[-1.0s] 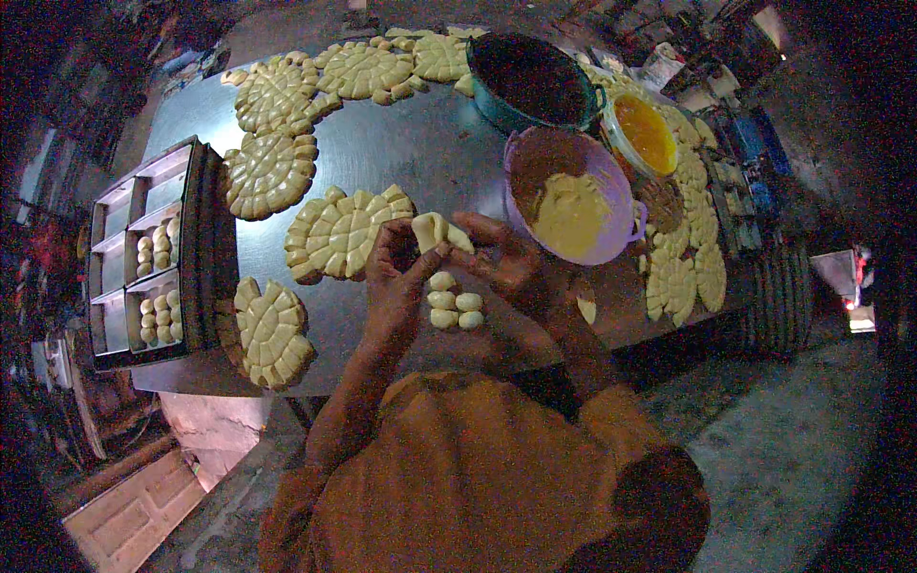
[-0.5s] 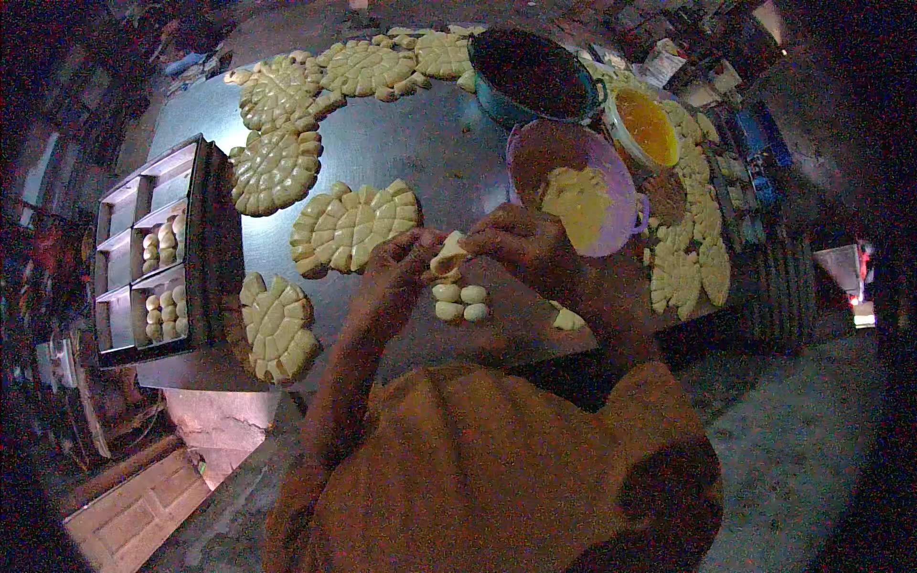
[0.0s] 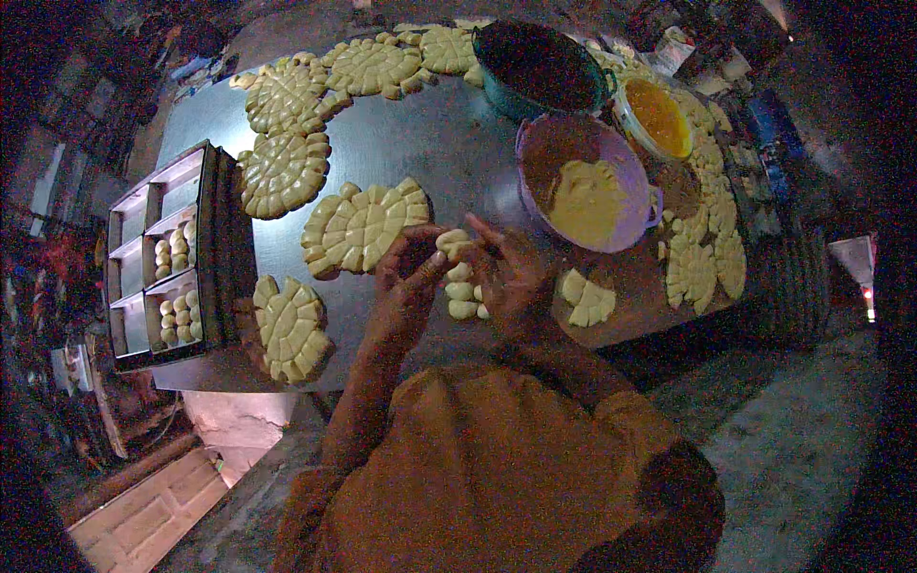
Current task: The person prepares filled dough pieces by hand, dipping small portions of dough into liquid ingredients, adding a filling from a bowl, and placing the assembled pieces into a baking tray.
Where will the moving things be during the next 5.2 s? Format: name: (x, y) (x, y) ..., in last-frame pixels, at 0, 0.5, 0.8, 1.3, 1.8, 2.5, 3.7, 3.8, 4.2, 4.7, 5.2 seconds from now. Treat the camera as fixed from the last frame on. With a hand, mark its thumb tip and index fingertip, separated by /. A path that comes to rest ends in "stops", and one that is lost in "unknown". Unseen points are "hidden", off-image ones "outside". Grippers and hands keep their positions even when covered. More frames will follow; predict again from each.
pale dough piece for a filled bun: (454, 244) (449, 246) (465, 258) (486, 264) (493, 250) (488, 274) stops
pale dough piece for a filled bun: (582, 315) (582, 315) (582, 315) (582, 315) (582, 315) (582, 315) (596, 331) (582, 337) (576, 311) (587, 251) (594, 185)
left hand: (447, 253)/(443, 230) (446, 242)/(450, 233) (458, 256)/(461, 249) (477, 258)/(474, 241) (471, 249)/(471, 214) (455, 283)/(455, 269) (537, 313)/(541, 320) (557, 319)/(562, 336) (532, 252)/(556, 266) (555, 264)/(550, 225) (516, 226)/(518, 223)
right hand: (468, 253)/(469, 236) (476, 276)/(459, 258) (474, 256)/(473, 233) (493, 264)/(494, 259) (504, 254)/(497, 234) (488, 285)/(483, 274) (576, 354)/(579, 345) (561, 359)/(565, 347) (540, 338)/(543, 317) (510, 287)/(511, 278) (568, 196)/(570, 175)

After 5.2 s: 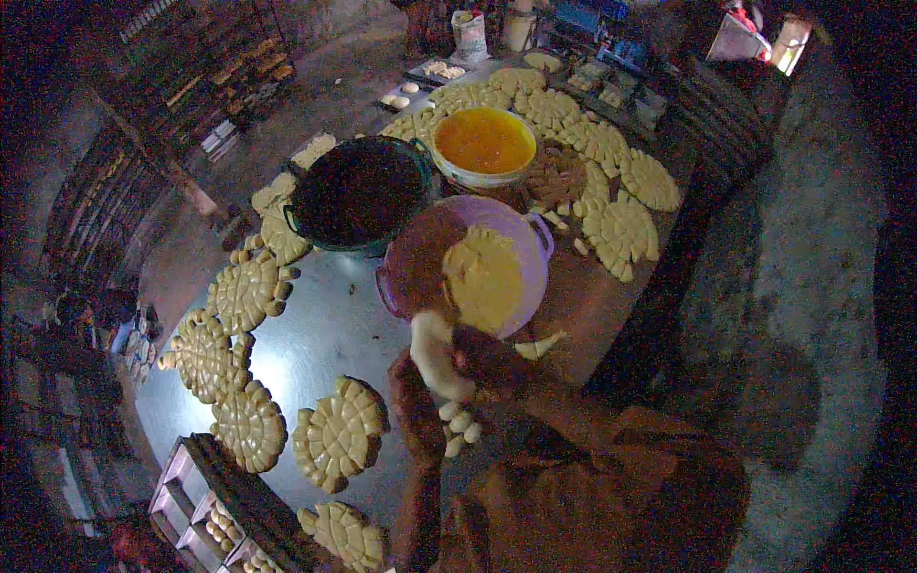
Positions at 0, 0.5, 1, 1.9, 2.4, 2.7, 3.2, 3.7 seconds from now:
pale dough piece for a filled bun: (437, 355) (486, 159) (483, 162) (404, 377) (399, 456) (384, 479) (390, 499) (371, 477)
left hand: (425, 388)/(429, 377) (323, 448)/(329, 444) (337, 447)/(343, 443) (427, 398)/(433, 381) (392, 444)/(404, 425) (404, 440)/(397, 433) (392, 440)/(407, 429) (391, 440)/(389, 427)
right hand: (447, 329)/(435, 306) (490, 163)/(474, 161) (485, 166)/(471, 165) (440, 358)/(404, 302) (447, 410)/(424, 379) (450, 440)/(416, 436) (444, 438)/(422, 435) (411, 439)/(397, 431)

